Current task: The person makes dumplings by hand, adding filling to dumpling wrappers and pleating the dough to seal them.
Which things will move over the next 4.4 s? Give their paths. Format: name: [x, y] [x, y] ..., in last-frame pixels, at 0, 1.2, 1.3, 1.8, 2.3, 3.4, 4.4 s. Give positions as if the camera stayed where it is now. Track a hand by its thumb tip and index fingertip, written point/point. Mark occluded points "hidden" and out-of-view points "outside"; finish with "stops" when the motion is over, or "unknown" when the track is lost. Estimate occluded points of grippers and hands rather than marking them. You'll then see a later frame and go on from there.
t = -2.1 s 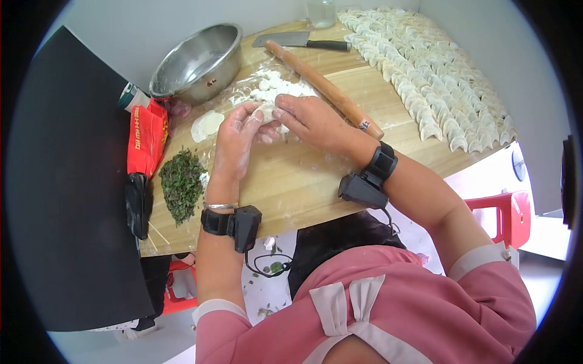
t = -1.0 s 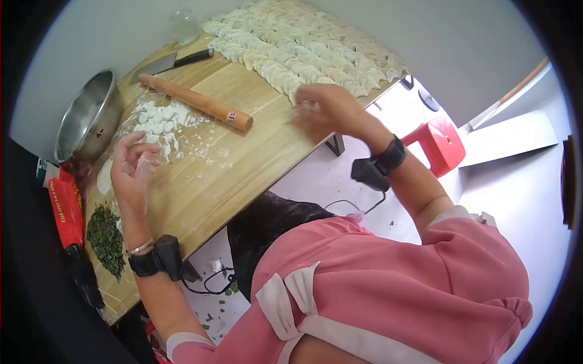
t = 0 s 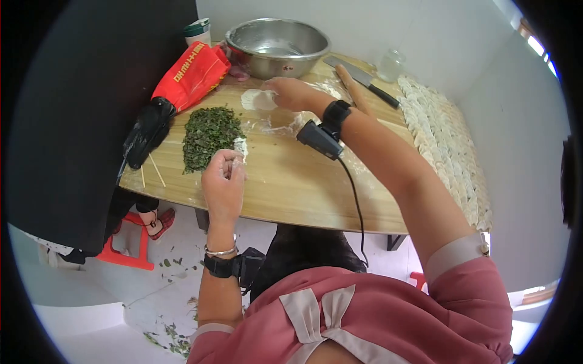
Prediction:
round dumpling wrapper: [264, 100] [260, 99] [249, 118] [266, 175] [256, 172] [264, 158] [327, 147]
pinch of chopped green filling: hidden hidden hidden hidden hidden [266, 154] [325, 150]
left hand: [238, 163]/[241, 159] [237, 161]/[238, 156] [231, 159]/[222, 143] [258, 168]/[262, 165] [253, 168]/[259, 165] [248, 144]/[264, 139] [320, 146]/[328, 136]
right hand: [274, 98]/[264, 90] [262, 106]/[259, 99] [251, 122]/[248, 116] [256, 138]/[254, 133] [234, 136]/[235, 126] [275, 155]/[271, 148] [339, 151]/[339, 144]

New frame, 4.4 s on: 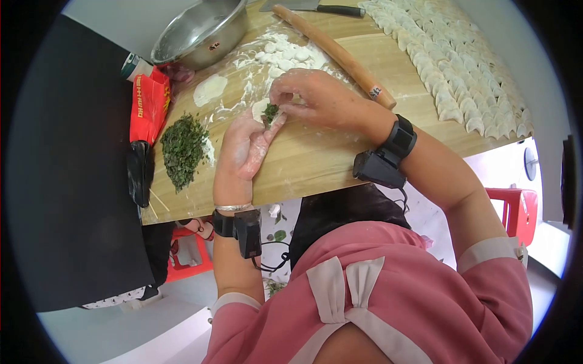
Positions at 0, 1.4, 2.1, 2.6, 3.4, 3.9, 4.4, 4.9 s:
left hand: [260, 113]/[270, 94] [267, 110]/[277, 102] [282, 115]/[286, 108] [261, 108]/[265, 99] [264, 109]/[268, 99] [271, 112]/[267, 103] [269, 116]/[264, 99] [273, 114]/[268, 102]
right hand: [285, 107]/[281, 99] [282, 111]/[284, 104] [284, 113]/[285, 104] [281, 119]/[288, 99] [278, 111]/[285, 105] [277, 118]/[288, 108] [282, 121]/[291, 108] [280, 116]/[289, 100]

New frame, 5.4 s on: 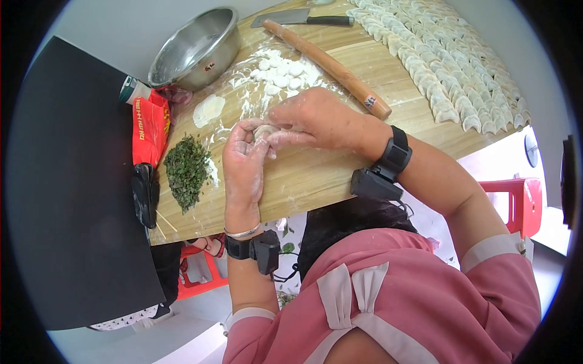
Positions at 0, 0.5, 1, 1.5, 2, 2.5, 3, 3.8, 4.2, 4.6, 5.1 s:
round dumpling wrapper: [265, 133] [265, 131] [271, 127] [265, 129] [252, 124] [252, 127] [256, 129] [260, 133] [260, 139] [262, 137] [265, 137]
left hand: [268, 134]/[264, 122] [268, 132]/[264, 123] [267, 129]/[263, 117] [277, 136]/[268, 114] [262, 131]/[263, 116] [261, 131]/[261, 116] [263, 135]/[262, 118] [263, 132]/[270, 128] [267, 137]/[268, 133] [268, 135]/[265, 130] [267, 136]/[263, 131]
right hand: [278, 136]/[284, 124] [277, 135]/[284, 121] [278, 128]/[284, 120] [275, 138]/[278, 130] [280, 134]/[276, 115] [283, 140]/[262, 115] [283, 145]/[265, 126] [282, 137]/[282, 119] [276, 138]/[277, 132] [278, 137]/[277, 123] [278, 130]/[283, 121]

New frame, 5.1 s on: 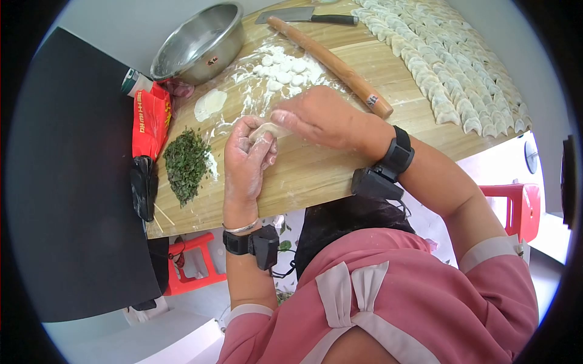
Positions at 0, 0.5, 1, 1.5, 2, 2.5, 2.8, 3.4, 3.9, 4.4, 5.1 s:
round dumpling wrapper: [267, 131] [264, 130] [287, 149] [281, 139] [274, 126] [265, 119] [267, 123] [294, 132] [455, 123] [441, 146] hidden
left hand: [269, 130]/[264, 126] [264, 131]/[261, 118] [289, 146]/[289, 132] [280, 136]/[278, 122] [268, 125]/[274, 123] [266, 129]/[267, 116] [267, 131]/[264, 115] [265, 131]/[252, 109] [271, 133]/[267, 115] [223, 170]/[226, 172] [210, 174]/[216, 183]
right hand: [280, 125]/[285, 116] [275, 127]/[279, 120] [275, 133]/[284, 131] [272, 126]/[282, 127] [277, 120]/[282, 119] [281, 123]/[289, 126] [276, 131]/[272, 113] [316, 135]/[316, 122] [459, 133]/[461, 125] [369, 61]/[361, 40] [219, 104]/[224, 95]

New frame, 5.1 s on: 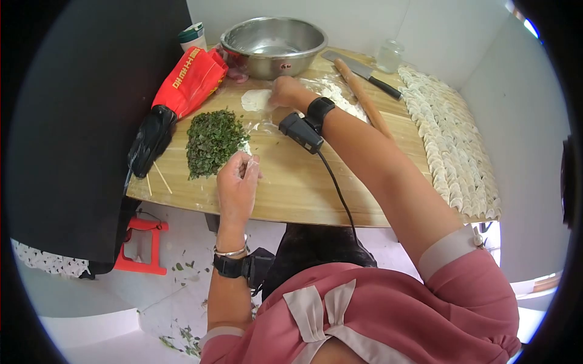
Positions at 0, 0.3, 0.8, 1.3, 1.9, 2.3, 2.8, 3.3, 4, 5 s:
round dumpling wrapper: [261, 98] [254, 106] [276, 186] [265, 191] [241, 152] [278, 160] [284, 160] [287, 160] [291, 160] [294, 161]
pinch of chopped green filling: hidden hidden hidden hidden [241, 124] [281, 155] [286, 159] [287, 157] [289, 158] [301, 153]
left hand: [257, 160]/[256, 171] [251, 153]/[251, 154] [277, 186]/[271, 181] [269, 185]/[266, 182] [226, 148]/[241, 137] [262, 150]/[280, 142] [268, 150]/[283, 144] [268, 149]/[283, 143] [273, 152]/[289, 142] [298, 165]/[292, 148]
right hand: [272, 105]/[278, 100] [265, 106]/[259, 94] [254, 139]/[247, 124] [236, 147]/[236, 135] [241, 124]/[244, 127] [288, 158]/[282, 151] [294, 152]/[290, 147] [308, 164]/[303, 159] [310, 166]/[308, 157] [317, 162]/[308, 149]

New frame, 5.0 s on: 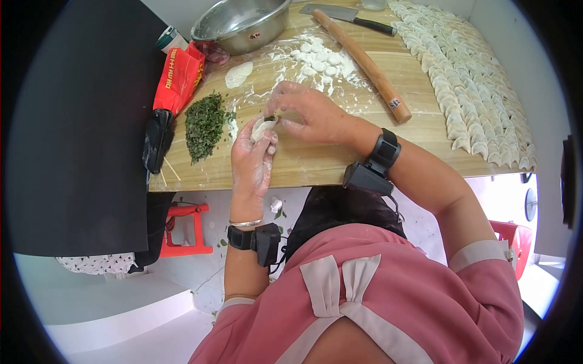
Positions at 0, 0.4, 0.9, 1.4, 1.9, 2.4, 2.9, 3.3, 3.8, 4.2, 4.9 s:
left hand: [269, 131]/[264, 115] [266, 130]/[262, 116] [264, 130]/[260, 119] [266, 131]/[262, 120] [271, 132]/[265, 122] [273, 134]/[271, 124] stops
right hand: [285, 124]/[273, 113] [288, 124]/[276, 120] [282, 134]/[289, 122] [274, 131]/[279, 123] [278, 134]/[285, 126] [280, 136]/[286, 128] [282, 136]/[287, 128] [283, 139]/[290, 127] [282, 139]/[287, 129] [277, 139]/[286, 120] [282, 134]/[282, 125]

